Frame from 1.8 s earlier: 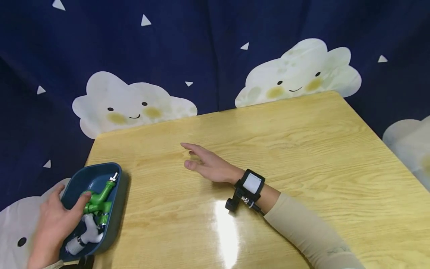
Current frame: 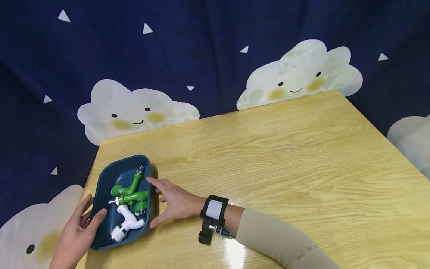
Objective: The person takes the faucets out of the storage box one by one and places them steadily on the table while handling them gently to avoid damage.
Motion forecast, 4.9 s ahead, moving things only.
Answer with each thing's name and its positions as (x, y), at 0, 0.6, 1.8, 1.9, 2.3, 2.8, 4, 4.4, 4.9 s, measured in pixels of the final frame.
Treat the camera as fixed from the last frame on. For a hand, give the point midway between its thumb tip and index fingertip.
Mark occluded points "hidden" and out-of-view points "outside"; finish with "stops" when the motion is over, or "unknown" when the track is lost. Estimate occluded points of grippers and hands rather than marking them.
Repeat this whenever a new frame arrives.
dark blue plastic storage box: (122, 202) (132, 196) (167, 178) (170, 178) (183, 173) (199, 167) (215, 168) (222, 172) (225, 175)
green plastic faucet: (134, 199) (142, 194) (177, 178) (179, 178) (191, 174) (206, 171) (222, 174) (228, 179) (229, 183)
left hand: (100, 199) (111, 196) (150, 175) (152, 175) (165, 169) (179, 159) (197, 149) (206, 150) (210, 149)
right hand: (150, 200) (160, 192) (193, 182) (195, 182) (207, 180) (219, 178) (254, 150) (259, 143) (257, 143)

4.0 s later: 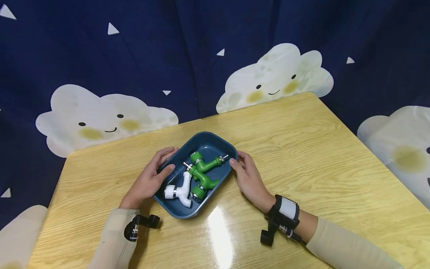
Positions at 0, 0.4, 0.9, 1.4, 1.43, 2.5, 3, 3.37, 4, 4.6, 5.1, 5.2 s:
dark blue plastic storage box: (196, 176) (202, 179) (206, 182) (210, 180) (210, 180) (212, 175) (215, 174) stops
green plastic faucet: (203, 181) (210, 186) (211, 189) (212, 188) (211, 188) (213, 186) (216, 183) stops
left hand: (176, 156) (186, 156) (190, 156) (183, 147) (182, 148) (176, 167) (178, 173) (178, 172) (175, 172) (174, 183) stops
right hand: (235, 155) (240, 147) (238, 147) (243, 148) (243, 148) (249, 149) (252, 148) (251, 147) (251, 148) (251, 148) stops

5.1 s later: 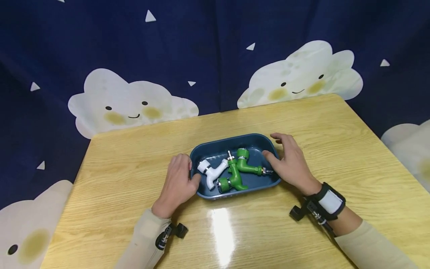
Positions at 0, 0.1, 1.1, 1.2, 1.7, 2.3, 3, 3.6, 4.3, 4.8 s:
right hand: (269, 143) (269, 144) (245, 158) (244, 159) (239, 161) (237, 163) (236, 164) (234, 169) stops

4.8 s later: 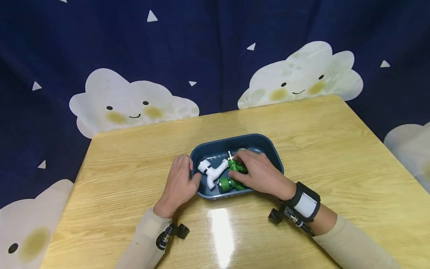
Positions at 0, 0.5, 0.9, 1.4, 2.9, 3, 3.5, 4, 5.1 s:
right hand: (234, 168) (233, 167) (231, 162) (231, 164) (232, 162) (231, 162) (231, 162) (232, 158) (235, 154)

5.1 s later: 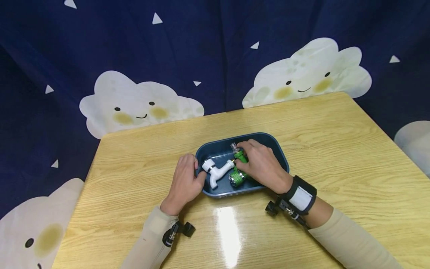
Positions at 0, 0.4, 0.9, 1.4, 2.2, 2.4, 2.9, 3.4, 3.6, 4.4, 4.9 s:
green plastic faucet: (244, 167) (244, 166) (244, 166) (244, 165) (246, 165) (248, 165) (247, 165) (247, 169) (248, 168) (254, 165) (256, 162)
right hand: (239, 153) (240, 152) (240, 152) (239, 152) (241, 151) (243, 152) (242, 152) (241, 155) (243, 154) (249, 150) (251, 148)

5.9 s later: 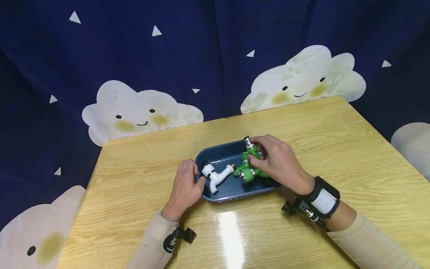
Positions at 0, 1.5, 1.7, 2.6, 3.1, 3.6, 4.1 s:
green plastic faucet: (257, 163) (264, 158) (264, 158) (267, 156) (268, 155) (269, 154) (271, 153)
right hand: (252, 149) (259, 142) (260, 141) (263, 140) (263, 139) stops

